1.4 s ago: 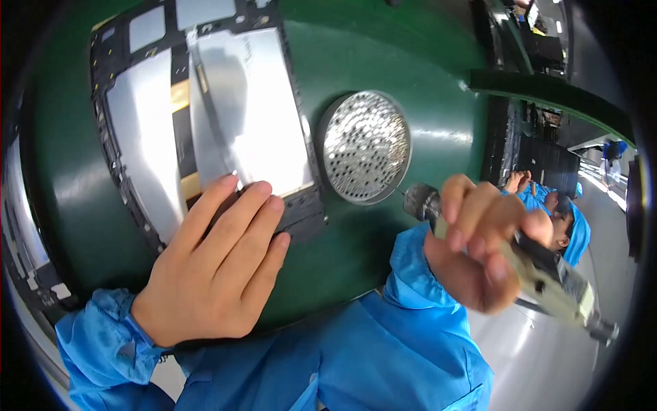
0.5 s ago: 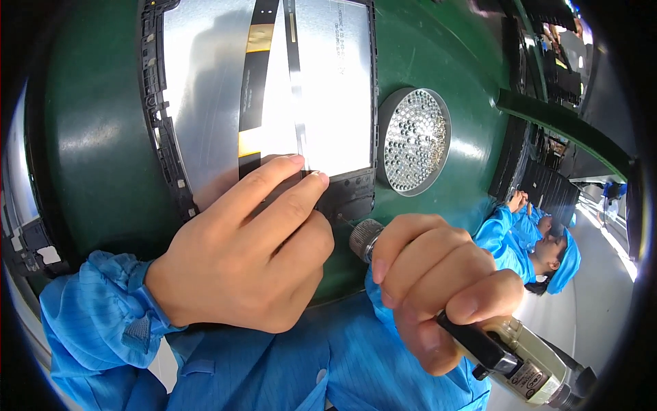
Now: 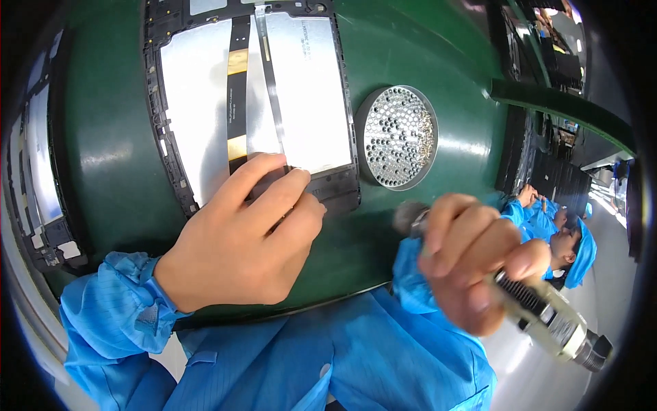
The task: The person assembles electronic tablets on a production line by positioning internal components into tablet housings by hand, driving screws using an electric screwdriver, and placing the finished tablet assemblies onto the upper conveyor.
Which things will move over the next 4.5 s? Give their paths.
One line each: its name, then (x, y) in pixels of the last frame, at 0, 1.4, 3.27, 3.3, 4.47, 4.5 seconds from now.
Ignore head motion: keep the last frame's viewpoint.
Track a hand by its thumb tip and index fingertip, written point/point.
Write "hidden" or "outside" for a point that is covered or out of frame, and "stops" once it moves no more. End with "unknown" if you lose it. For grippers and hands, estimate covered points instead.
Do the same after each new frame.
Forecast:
electric screwdriver: (513, 291) (535, 227) (523, 210) (523, 212) (531, 176) (530, 175)
open tablet assembly: (251, 108) outside hidden hidden hidden hidden
open tablet assembly: hidden hidden hidden hidden (336, 221) (328, 198)
left hand: (300, 227)/(308, 213) (184, 166)/(162, 93) unknown
right hand: (470, 302)/(524, 265) (510, 209)/(527, 186) (496, 192)/(516, 174) (497, 191)/(516, 173) (510, 161)/(516, 130) (511, 161)/(517, 130)

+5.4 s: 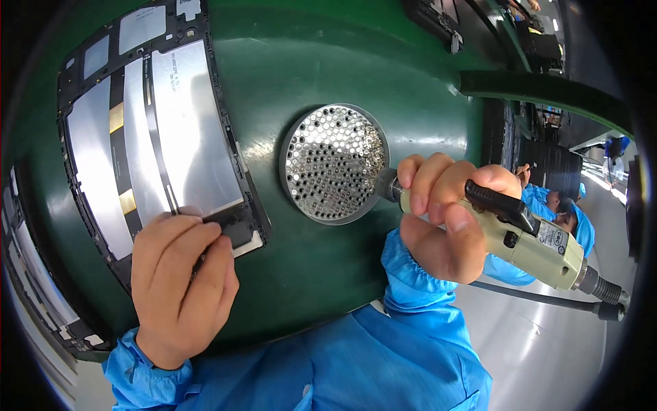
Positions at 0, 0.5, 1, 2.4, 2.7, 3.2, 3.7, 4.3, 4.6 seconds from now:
electric screwdriver: (501, 234) (486, 223) (489, 227) (331, 368) (478, 330) (496, 221) (489, 206) (487, 328) (341, 404)
open tablet assembly: (156, 144) (148, 140) (142, 154) (139, 167) (122, 165) (160, 141) (160, 149) (138, 171) (134, 176)
small black speaker module: (231, 224) (236, 233) (238, 228) (251, 226) stops
left hand: (211, 251)/(217, 240) (221, 265)/(219, 253) (229, 275)/(227, 261) (226, 269)/(228, 248) (220, 272)/(227, 254) (212, 280)/(188, 208) (217, 289)/(176, 218) (215, 267)/(175, 199) (219, 266)/(178, 193)
right hand: (458, 219)/(494, 171) (441, 207)/(480, 156) (468, 221)/(502, 161) (289, 360)/(315, 337) (451, 346)/(523, 296) (448, 206)/(491, 152) (437, 195)/(478, 146) (463, 332)/(535, 287) (295, 407)/(339, 384)

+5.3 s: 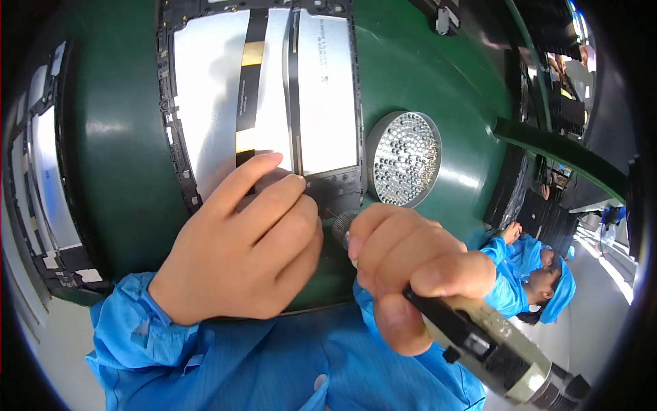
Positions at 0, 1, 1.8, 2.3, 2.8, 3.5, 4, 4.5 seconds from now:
electric screwdriver: (457, 321) (519, 261) (515, 248) (510, 243) (512, 237) (517, 208) (516, 218) (515, 231)
open tablet assembly: (263, 98) (332, 96) (315, 51) hidden hidden hidden hidden hidden
open tablet assembly: (436, 10) (436, 10) (436, 10) (436, 10) (436, 10) outside (526, 175) (244, 143)
left hand: (297, 241)/(305, 229) (280, 225)/(313, 194) (276, 177)/(257, 112) unknown
right hand: (376, 305)/(430, 281) (497, 245)/(525, 223) (488, 228)/(512, 213) (486, 225)/(507, 210) (489, 218)/(506, 202) (497, 184)/(514, 175) (501, 197)/(515, 186) (495, 207)/(514, 197)

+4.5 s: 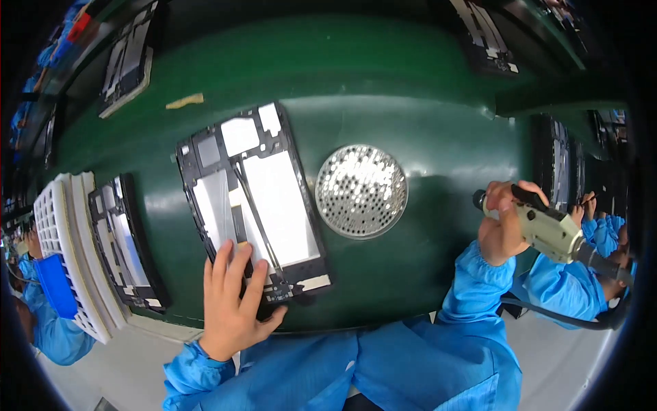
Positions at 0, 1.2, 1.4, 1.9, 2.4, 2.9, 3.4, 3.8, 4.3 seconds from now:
electric screwdriver: (539, 226) (528, 239) (526, 246) (469, 243) (460, 216) (453, 213) (455, 218) (382, 293) (340, 293)
open tablet assembly: (251, 206) (261, 204) (262, 196) (265, 195) (255, 168) (255, 170) (254, 171) (263, 180) (269, 182)
small black speaker module: hidden (315, 266) (320, 266) (320, 268) (311, 244) stops
left hand: (263, 300)/(263, 263) (305, 289)/(307, 281) (308, 290)/(311, 282) (315, 295)/(318, 282) (299, 257)/(308, 243) (297, 261)/(307, 246) (273, 271)/(273, 216) (296, 270)/(311, 246) (304, 269)/(317, 249)
right hand: (504, 203)/(527, 181) (497, 222)/(513, 187) (500, 231)/(519, 189) (432, 227)/(469, 170) (427, 207)/(459, 155) (422, 206)/(456, 154) (424, 216)/(455, 166) (366, 317)/(392, 282) (330, 311)/(337, 280)

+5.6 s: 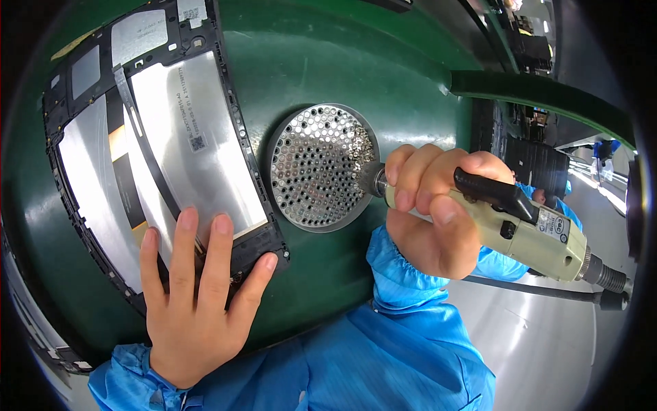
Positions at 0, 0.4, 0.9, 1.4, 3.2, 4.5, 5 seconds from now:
electric screwdriver: (491, 221) (483, 216) (494, 242) outside (501, 253) (504, 220) (488, 210)
open tablet assembly: (162, 154) (158, 155) (155, 162) (157, 183) (151, 205) hidden hidden
left hand: (235, 283)/(257, 259) (247, 282)/(258, 255) (229, 302)/(231, 293) (233, 308)/(237, 292) (227, 291)/(226, 281) unknown
right hand: (443, 210)/(485, 157) (436, 203)/(476, 151) (466, 239)/(511, 171) outside/(330, 402) (475, 245)/(510, 209) (467, 205)/(492, 183) (446, 193)/(477, 178)

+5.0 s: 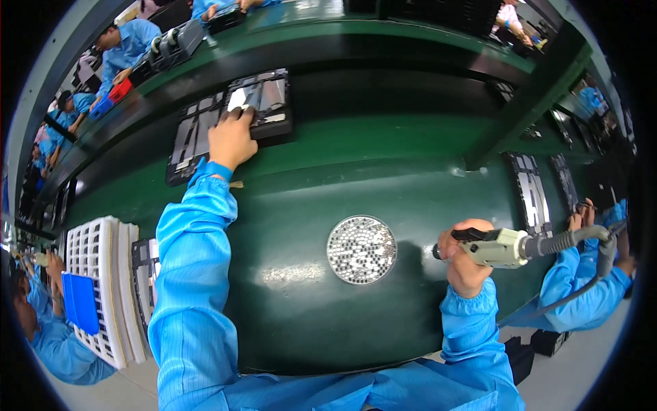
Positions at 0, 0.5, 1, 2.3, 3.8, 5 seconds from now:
electric screwdriver: (491, 248) (494, 239) (490, 246) (399, 215) (344, 297) (325, 283)
open tablet assembly: (259, 105) (263, 238) (268, 245) (272, 236) (278, 249) hidden
small black speaker module: (283, 129) (283, 129) (313, 277) (311, 297) (335, 282) (335, 282)
left hand: (246, 135)/(249, 110) (245, 294)/(249, 260) (298, 295)/(295, 279) (301, 316)/(303, 293) (324, 307)/(322, 276) unknown
right hand: (450, 248)/(463, 226) (459, 240)/(465, 213) (459, 246)/(465, 216) (388, 229)/(385, 184) (342, 315)/(340, 277) (324, 303)/(322, 269)

